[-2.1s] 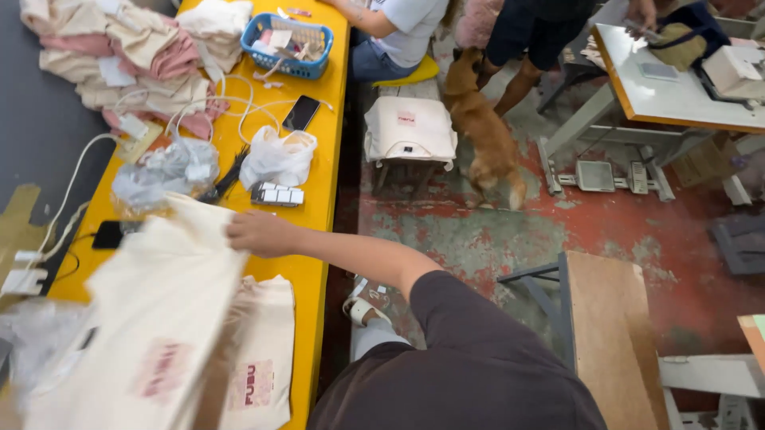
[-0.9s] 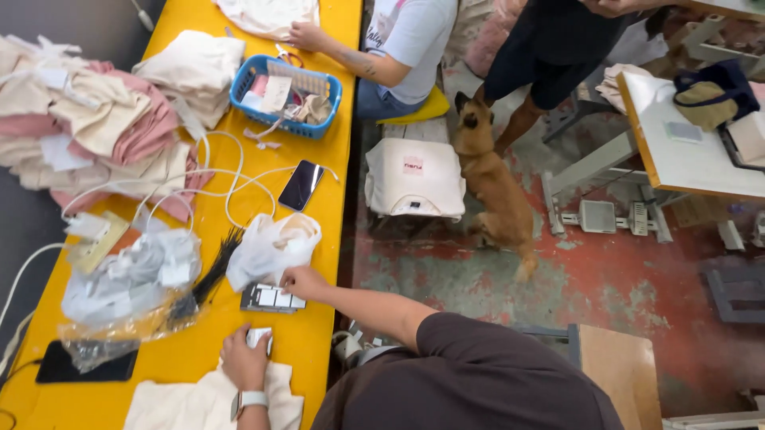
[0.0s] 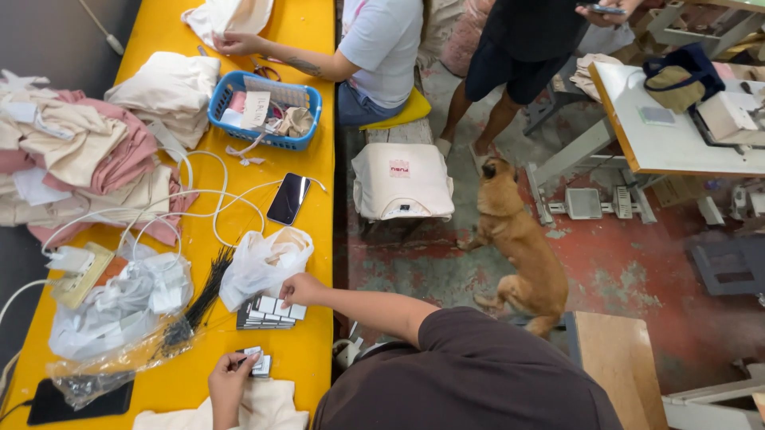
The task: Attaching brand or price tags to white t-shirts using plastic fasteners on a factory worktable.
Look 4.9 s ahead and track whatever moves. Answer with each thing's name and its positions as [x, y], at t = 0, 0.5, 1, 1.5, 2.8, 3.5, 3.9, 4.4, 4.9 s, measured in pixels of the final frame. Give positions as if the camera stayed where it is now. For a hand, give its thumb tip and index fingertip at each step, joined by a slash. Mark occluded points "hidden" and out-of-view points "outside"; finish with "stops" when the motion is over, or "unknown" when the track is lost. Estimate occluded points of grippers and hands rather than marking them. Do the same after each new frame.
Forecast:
long black and white brand tag: [277, 306] [279, 281] [264, 333] [246, 391] [202, 377] outside outside outside outside
small barcode tag: [250, 355] [236, 334] [238, 340] [228, 382] [184, 370] hidden hidden hidden hidden
thin black plastic fastener: hidden hidden hidden [203, 289] [199, 223] outside outside outside outside
left hand: [257, 354]/[249, 357] [237, 336]/[220, 331] [236, 340]/[227, 346] [229, 382]/[220, 391] [186, 371]/[171, 383] outside outside outside outside
right hand: [280, 309]/[280, 300] [282, 280]/[265, 255] [253, 307]/[249, 301] [209, 286]/[206, 288] [199, 227]/[196, 227] outside outside outside outside

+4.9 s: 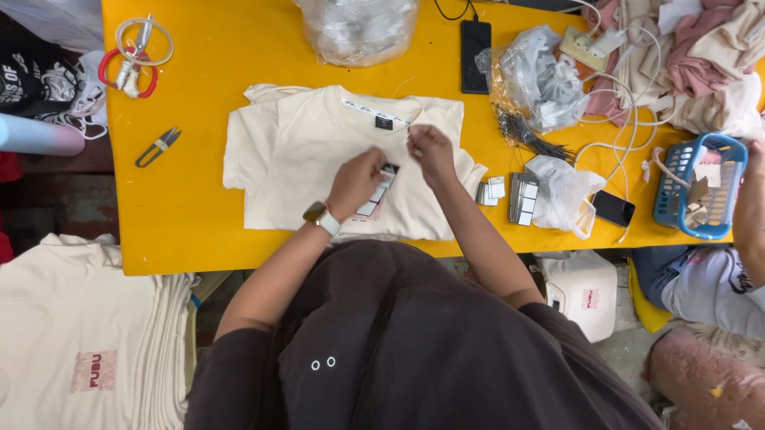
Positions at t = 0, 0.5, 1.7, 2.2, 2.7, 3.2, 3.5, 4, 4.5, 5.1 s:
long black and white brand tag: [377, 191] [381, 175] [381, 175] [391, 160] [374, 163] [374, 163] [374, 164] [373, 165] [373, 167] [379, 163]
small barcode tag: hidden [392, 165] [392, 165] [388, 156] [385, 147] [385, 146] [385, 147] [385, 149] [386, 152] [395, 147]
thin black plastic fastener: [405, 134] [397, 135] [390, 132] [390, 144] [376, 122] [379, 125] [379, 125] [378, 125] [379, 131] [388, 125]
left hand: [383, 174]/[382, 163] [377, 131]/[381, 127] [381, 125]/[383, 123] [403, 181]/[406, 183] [369, 121]/[371, 117] [368, 119]/[375, 120] [369, 121]/[377, 123] [368, 121]/[376, 123] [369, 120]/[375, 127] [217, 204]/[220, 203]
right hand: [409, 135]/[408, 131] [406, 135]/[405, 119] [399, 126]/[397, 107] [371, 113]/[369, 109] [380, 109]/[373, 102] [380, 110]/[377, 99] [379, 111]/[376, 101] [378, 111]/[375, 103] [376, 116]/[372, 114] [466, 223]/[471, 238]

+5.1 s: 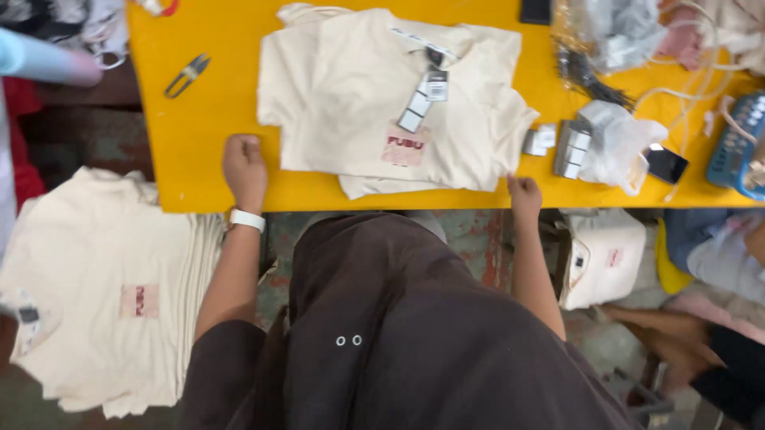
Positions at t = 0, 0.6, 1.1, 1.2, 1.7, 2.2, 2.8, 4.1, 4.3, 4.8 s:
cream FUBU t-shirt: [394, 105] [403, 116] [336, 345] [311, 361] outside [132, 283] [133, 224] stops
cream FUBU t-shirt: hidden [405, 154] [405, 154] [405, 154] [405, 154] [405, 154] [419, 134] [485, 153] [652, 138] [652, 138]
left hand: [251, 142]/[255, 141] [243, 191]/[238, 196] outside outside outside [172, 386]/[168, 382] [412, 205]/[411, 172] [337, 198]/[329, 182] [390, 186]/[404, 168] [483, 172]/[483, 165]
right hand: [510, 174]/[513, 189] [635, 106]/[649, 97] [381, 213]/[383, 205] [309, 228]/[298, 217] outside [277, 257]/[269, 247] [451, 170]/[447, 138] [486, 163]/[495, 151] [559, 122]/[571, 127] [563, 127]/[567, 126]

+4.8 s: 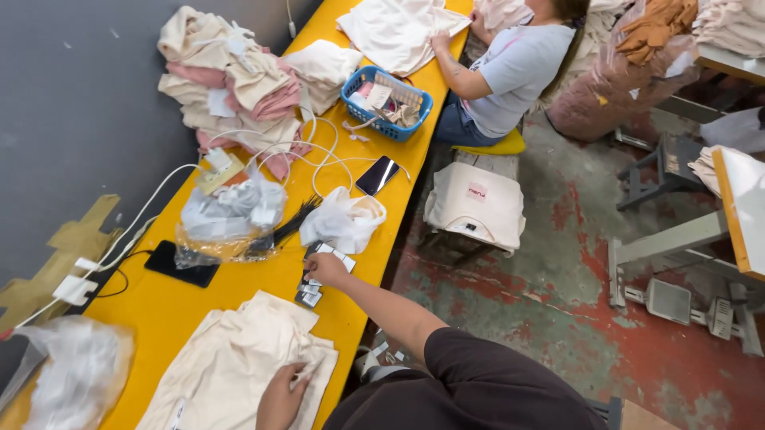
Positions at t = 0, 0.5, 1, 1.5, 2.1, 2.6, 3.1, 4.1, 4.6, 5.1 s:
long black and white brand tag: [338, 258] [332, 255] [337, 259] [302, 326] [303, 321] [298, 314] [310, 323] outside outside outside
small barcode tag: [311, 281] [328, 303] [313, 282] [277, 307] [275, 304] [285, 295] [300, 307] outside hidden hidden
thin black plastic fastener: hidden hidden hidden [294, 214] [289, 231] [283, 247] [315, 267] outside outside outside
left hand: [307, 375]/[305, 366] [320, 303]/[315, 304] [308, 284]/[305, 285] [272, 312]/[267, 315] [272, 310]/[268, 311] [283, 298]/[263, 285] [298, 302]/[295, 294] outside outside outside
right hand: [303, 278]/[306, 271] [329, 248]/[329, 245] [333, 255]/[326, 240] [298, 210]/[294, 211] [292, 257]/[292, 256] [292, 247]/[284, 247] [325, 268]/[316, 265] outside outside outside

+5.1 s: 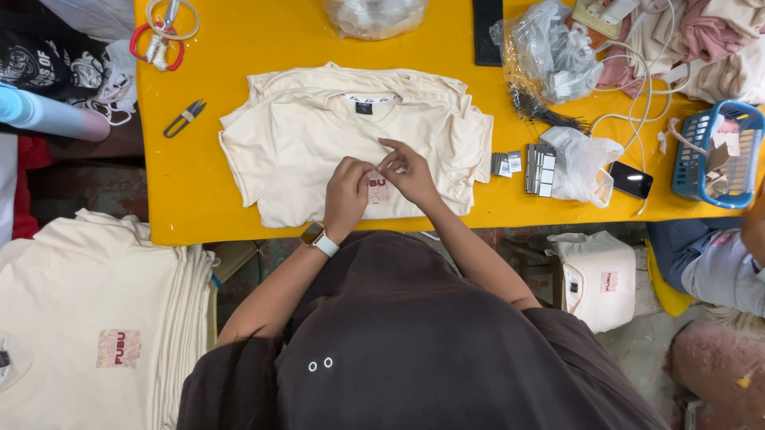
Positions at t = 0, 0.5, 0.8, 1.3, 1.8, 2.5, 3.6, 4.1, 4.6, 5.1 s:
long black and white brand tag: [364, 161] [357, 162] [353, 162] [361, 165] [361, 165] [361, 165] [370, 131] [359, 144] stops
thin black plastic fastener: [377, 168] [371, 130] [369, 113] [378, 114] [378, 114] [378, 112] [360, 109] [356, 106] [358, 106] [366, 109]
left hand: [365, 172]/[374, 169] [369, 154]/[375, 154] [344, 131]/[347, 122] [363, 112]/[360, 114] [363, 112]/[363, 112] [367, 114]/[365, 112] [378, 140]/[379, 142] [353, 107]/[357, 109] [354, 107]/[360, 109] [363, 104]/[368, 109]
right hand: [380, 169]/[378, 160] [372, 136]/[369, 136] [371, 108]/[372, 103] [383, 116]/[384, 105] [385, 116]/[383, 104] [379, 118]/[380, 96] [348, 100]/[348, 95] [358, 96]/[357, 95] [357, 95]/[356, 95] [364, 93]/[366, 99]

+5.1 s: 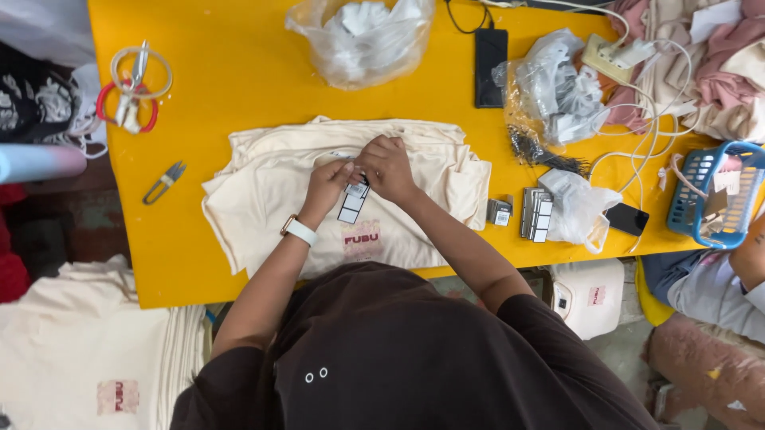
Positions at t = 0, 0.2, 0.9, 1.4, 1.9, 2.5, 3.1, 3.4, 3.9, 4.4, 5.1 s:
cream FUBU t-shirt: [344, 209] [344, 209] [344, 209] [342, 202] [352, 215] [297, 395] outside outside [88, 392] [86, 341] [86, 341]
cream FUBU t-shirt: hidden hidden hidden hidden [347, 222] [347, 222] [347, 222] [347, 222] [347, 222] [371, 209] [391, 216]
small barcode tag: [357, 190] [362, 185] [358, 172] [358, 172] [358, 172] hidden hidden hidden hidden hidden hidden
left hand: [354, 162]/[361, 165] [359, 159]/[365, 164] [263, 238]/[256, 227] [252, 261]/[244, 261] [233, 242]/[210, 241] outside outside outside [155, 397]/[153, 385] [320, 268]/[312, 255] [502, 248]/[498, 243]
right hand: [355, 163]/[357, 167] [362, 155]/[367, 160] [481, 142]/[499, 137] [449, 248]/[461, 250] [490, 223]/[502, 218] [428, 263]/[426, 236] outside [37, 367]/[26, 389] [337, 314]/[335, 308] [473, 240]/[486, 235] [542, 226]/[540, 235]

